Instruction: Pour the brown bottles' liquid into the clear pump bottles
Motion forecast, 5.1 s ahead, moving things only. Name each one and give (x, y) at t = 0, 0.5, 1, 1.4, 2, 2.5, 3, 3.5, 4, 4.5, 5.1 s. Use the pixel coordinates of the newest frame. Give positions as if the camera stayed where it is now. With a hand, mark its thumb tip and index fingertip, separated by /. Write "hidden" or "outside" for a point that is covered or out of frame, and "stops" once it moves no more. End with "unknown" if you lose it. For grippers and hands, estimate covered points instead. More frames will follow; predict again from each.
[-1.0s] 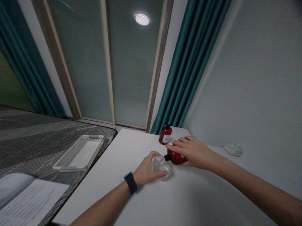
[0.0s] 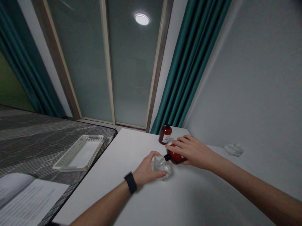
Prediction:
open brown bottle: (176, 155) (176, 155) (177, 155) (181, 159) (182, 161) (182, 160) (181, 158) (172, 150) stops
left hand: (166, 174)/(161, 157) (166, 174)/(161, 158) (166, 172)/(161, 157) (167, 173)/(160, 159) (166, 176)/(160, 161) (161, 173)/(159, 151) (161, 175)/(162, 157) stops
right hand: (180, 161)/(167, 148) (179, 163)/(167, 148) (177, 163)/(167, 145) (175, 163)/(178, 146) (176, 162)/(182, 148) (176, 163)/(182, 148) (176, 161)/(181, 148) (174, 160)/(175, 149) (188, 158)/(191, 154) (190, 160)/(187, 158) (196, 163)/(194, 160)

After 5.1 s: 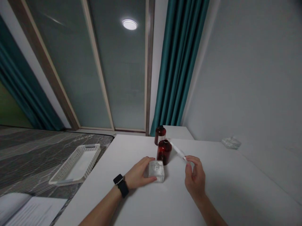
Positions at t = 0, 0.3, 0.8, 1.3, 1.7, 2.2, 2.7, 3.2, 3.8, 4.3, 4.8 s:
white pump head with tube: (182, 154) (177, 161) (172, 163) (163, 158) (157, 161) stops
right hand: (189, 164)/(186, 161) (188, 164)/(182, 163) (182, 162)/(174, 158) (168, 152)/(164, 147) (159, 157)/(156, 156) (157, 168)/(157, 154) (158, 168)/(157, 154) (158, 169)/(159, 151) (158, 169)/(160, 150) (157, 169)/(160, 150) (160, 168)/(162, 150)

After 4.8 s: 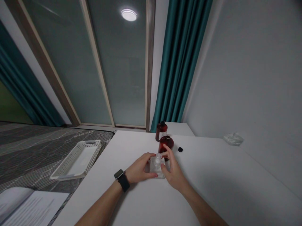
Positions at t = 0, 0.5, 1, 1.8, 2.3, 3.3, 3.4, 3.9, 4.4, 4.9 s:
clear square bottle: (158, 167) (157, 167) (158, 168) (157, 168) (157, 168) (157, 168) (158, 168) (158, 168) (157, 168) (151, 161)
white pump head with tube: (159, 158) (158, 159) (158, 159) (158, 158) (158, 158) (158, 159) (159, 159) (158, 160) (158, 160) (152, 153)
left hand: (156, 176)/(157, 158) (156, 177)/(157, 157) (156, 176)/(157, 157) (157, 176)/(157, 158) (156, 177)/(157, 158) (157, 179)/(157, 160) (157, 178)/(157, 160) (154, 179)/(156, 159) (153, 179)/(155, 161) (147, 168)/(149, 155)
right hand: (161, 164)/(164, 146) (160, 166)/(161, 147) (159, 164)/(160, 148) (158, 165)/(158, 150) (159, 165)/(157, 150) (157, 167)/(156, 155) (157, 168)/(157, 152) (164, 176)/(159, 155) (177, 159)/(171, 156) (179, 152)/(179, 143)

